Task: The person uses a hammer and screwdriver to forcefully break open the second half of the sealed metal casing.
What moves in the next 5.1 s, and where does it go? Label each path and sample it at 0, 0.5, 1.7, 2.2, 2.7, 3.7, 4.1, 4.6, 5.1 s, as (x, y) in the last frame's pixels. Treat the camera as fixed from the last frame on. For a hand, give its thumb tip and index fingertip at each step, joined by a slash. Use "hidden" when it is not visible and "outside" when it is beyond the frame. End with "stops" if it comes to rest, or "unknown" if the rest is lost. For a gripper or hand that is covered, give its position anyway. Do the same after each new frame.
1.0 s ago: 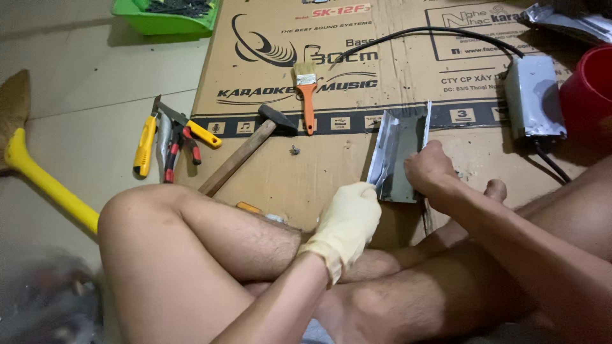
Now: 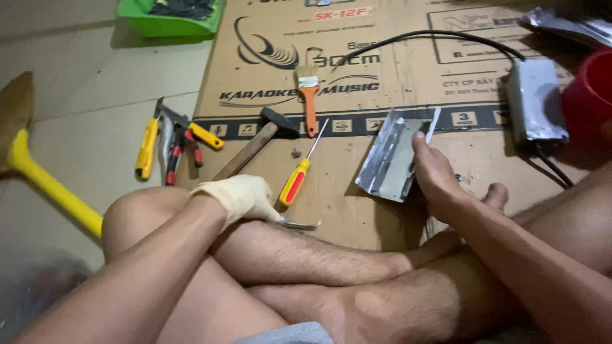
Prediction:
open silver metal casing half: (398, 156) (396, 156) (397, 160) (396, 159) (398, 159) (399, 164) (387, 168) (401, 170) (399, 159)
grey-handled metal prying tool: (290, 224) (298, 227) (369, 200) (368, 196) (376, 182) (348, 148) (337, 133) (376, 186) hidden
dark grey sealant strip: hidden hidden (388, 145) (388, 145) (390, 143) (378, 131) (359, 132) stops
left hand: (282, 227)/(267, 218) (298, 228)/(275, 228) (377, 220)/(372, 225) (356, 218)/(355, 219) (365, 207)/(364, 196) (380, 147)/(368, 152) (342, 148)/(339, 156) (371, 198)/(373, 202) (376, 191)/(377, 193)
right hand: (417, 132)/(422, 158) (402, 173)/(425, 160) (415, 171)/(430, 165) (412, 169)/(423, 166) (412, 168)/(424, 164) (399, 179)/(413, 175) (403, 181)/(412, 177) (421, 186)/(429, 154) (418, 182)/(426, 142)

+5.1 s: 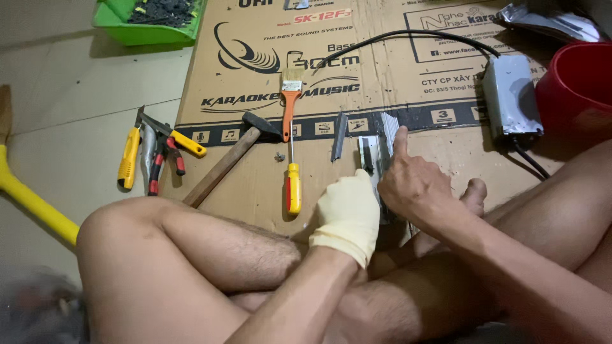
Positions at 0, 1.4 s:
left hand: (359, 190)/(360, 193) (370, 172)/(371, 157)

